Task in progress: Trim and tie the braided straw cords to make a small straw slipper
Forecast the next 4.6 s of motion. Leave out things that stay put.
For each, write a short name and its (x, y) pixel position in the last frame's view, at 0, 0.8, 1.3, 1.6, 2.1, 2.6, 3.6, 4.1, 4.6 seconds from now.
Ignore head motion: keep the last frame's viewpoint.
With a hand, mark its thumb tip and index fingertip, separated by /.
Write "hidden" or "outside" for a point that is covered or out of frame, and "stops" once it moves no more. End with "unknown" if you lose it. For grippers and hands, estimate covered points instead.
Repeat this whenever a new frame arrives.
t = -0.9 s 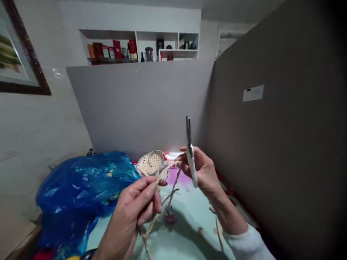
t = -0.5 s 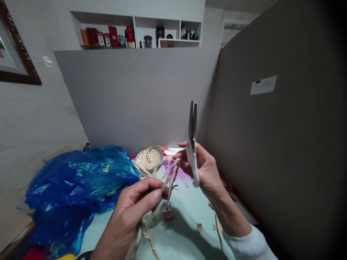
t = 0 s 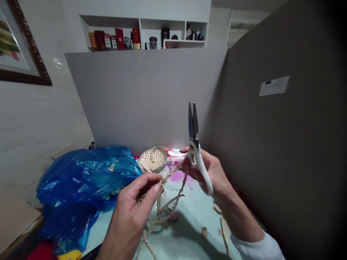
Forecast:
white-handled scissors: (195, 147) (180, 151) (173, 168) (168, 170) (170, 168) (172, 167) (171, 163) (197, 149) (222, 137)
braided straw cord: (168, 191) (166, 198) (132, 207) (132, 203) (130, 205) (129, 205) (147, 201) (153, 199) (180, 195)
left hand: (164, 182)/(166, 184) (160, 183)/(162, 187) (133, 169)/(131, 170) (133, 171)/(133, 164) (131, 171)/(129, 166) (132, 171)/(131, 165) (136, 171)/(135, 171) (137, 174)/(134, 174) (161, 191)/(163, 188)
right hand: (179, 170)/(182, 153) (170, 169)/(172, 160) (195, 182)/(174, 161) (193, 178)/(171, 160) (194, 173)/(174, 154) (193, 173)/(174, 156) (161, 199)/(162, 175) (184, 180)/(185, 162) (204, 162)/(211, 143)

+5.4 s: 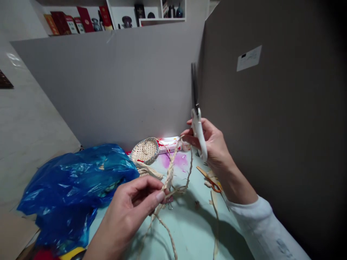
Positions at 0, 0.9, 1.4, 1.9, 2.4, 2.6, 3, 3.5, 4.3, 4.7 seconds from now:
white-handled scissors: (196, 115) (185, 123) (181, 129) (167, 138) (153, 161) (154, 161) (153, 162) (155, 161) (159, 154) (168, 146)
braided straw cord: (170, 181) (165, 184) (165, 185) (154, 189) (135, 205) (136, 205) (138, 205) (136, 205) (149, 192) (152, 192)
left hand: (171, 189)/(168, 196) (153, 175)/(157, 184) (152, 168)/(159, 168) (132, 163)/(138, 163) (110, 160)/(115, 159) (111, 163)/(117, 160) (114, 163)/(121, 163) (115, 163)/(120, 169) (119, 165)/(124, 164) (125, 164)/(121, 155)
right hand: (183, 138)/(190, 126) (173, 144)/(180, 131) (170, 149)/(176, 134) (165, 158)/(167, 140) (165, 176)/(155, 159) (173, 173)/(155, 155) (179, 169)/(155, 152) (179, 166)/(156, 152) (150, 182)/(153, 160) (162, 174)/(162, 159)

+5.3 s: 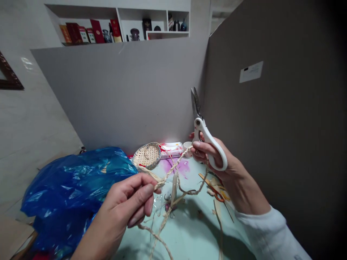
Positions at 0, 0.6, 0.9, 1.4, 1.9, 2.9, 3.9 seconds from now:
white-handled scissors: (199, 124) (194, 127) (199, 124) (202, 123) (206, 123) (178, 142) (158, 152)
braided straw cord: (173, 186) (175, 185) (173, 181) (173, 181) (174, 182) (169, 192) (167, 208)
left hand: (157, 181)/(159, 193) (161, 179)/(164, 185) (154, 178)/(164, 184) (163, 186)/(164, 182) (165, 189)/(167, 191) (160, 186)/(159, 205) (158, 174)/(156, 187)
right hand: (192, 143)/(198, 145) (188, 144)/(188, 141) (190, 142)/(189, 136) (193, 141)/(190, 134) (196, 139)/(195, 133) (171, 158)/(174, 150) (153, 183)/(156, 161)

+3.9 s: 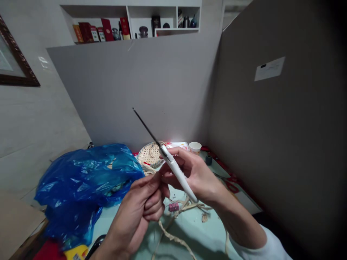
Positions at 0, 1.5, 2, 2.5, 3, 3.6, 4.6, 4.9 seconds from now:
white-handled scissors: (165, 152) (173, 162) (177, 149) (183, 144) (193, 135) (178, 162) (178, 172) (175, 170)
braided straw cord: (172, 209) (161, 206) (162, 199) (167, 197) (171, 194) (166, 201) (163, 215) (165, 215)
left hand: (164, 173)/(162, 187) (137, 165)/(141, 172) (136, 164)/(142, 166) (143, 165)/(147, 171) (151, 172)/(155, 176) (141, 170)/(145, 175) (140, 175)/(146, 175) (139, 170)/(144, 172)
right hand: (159, 183)/(162, 160) (198, 171)/(173, 153) (182, 165)/(174, 154) (172, 171)/(174, 153) (184, 157)/(184, 149) (186, 191)/(179, 172) (196, 181)/(176, 166) (183, 184)/(176, 178)

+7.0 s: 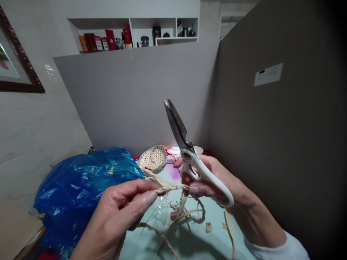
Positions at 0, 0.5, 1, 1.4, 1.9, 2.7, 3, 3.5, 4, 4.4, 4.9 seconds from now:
white-handled scissors: (189, 155) (175, 160) (175, 160) (185, 156) (184, 158) (168, 159) (172, 158) (168, 174) (169, 173) (170, 173) (180, 161)
braided straw cord: (178, 204) (175, 205) (171, 209) (173, 209) (172, 209) (172, 208) (169, 206) (132, 211) (135, 209) (134, 210) (134, 207)
left hand: (163, 188)/(163, 189) (159, 184)/(159, 191) (162, 186)/(164, 190) (157, 185)/(160, 198) (156, 187)/(158, 189) (166, 193)/(172, 211) (159, 185)/(165, 197) (122, 173)/(128, 175) (122, 172)/(128, 175) (124, 171)/(128, 176) (125, 171)/(130, 175)
right hand: (187, 195)/(178, 170) (175, 197)/(172, 178) (175, 200)/(171, 176) (182, 199)/(177, 172) (177, 192)/(175, 166) (170, 189)/(169, 184) (166, 184)/(169, 171) (194, 187)/(170, 163) (197, 186)/(170, 167) (197, 184)/(171, 167) (176, 176)/(172, 168)

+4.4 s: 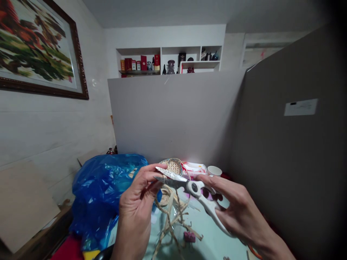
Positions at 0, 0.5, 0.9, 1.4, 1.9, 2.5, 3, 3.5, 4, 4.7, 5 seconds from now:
white-handled scissors: (194, 188) (205, 178) (187, 182) (244, 154) (237, 155) (235, 159) (235, 159) (223, 164) (191, 176) (196, 186) (197, 186)
braided straw cord: (171, 211) (171, 209) (178, 207) (195, 203) (199, 203) (198, 204) (198, 206) (197, 210) (188, 216) (170, 214) (173, 214)
left hand: (162, 177)/(167, 181) (163, 177)/(168, 181) (166, 188)/(175, 197) (182, 189)/(183, 205) (187, 191)/(190, 205) (188, 189)/(190, 209) (188, 198)/(188, 201) (193, 195)/(196, 202) (186, 195)/(186, 203) (170, 185)/(173, 183) (174, 186)/(177, 181)
right hand: (220, 204)/(196, 182) (201, 191)/(197, 183) (181, 208)/(182, 188) (222, 174)/(225, 162) (219, 174)/(220, 164) (218, 181)/(219, 166) (218, 180)/(218, 166) (211, 188)/(212, 172) (191, 197)/(189, 179) (215, 200)/(195, 176) (215, 195)/(197, 178)

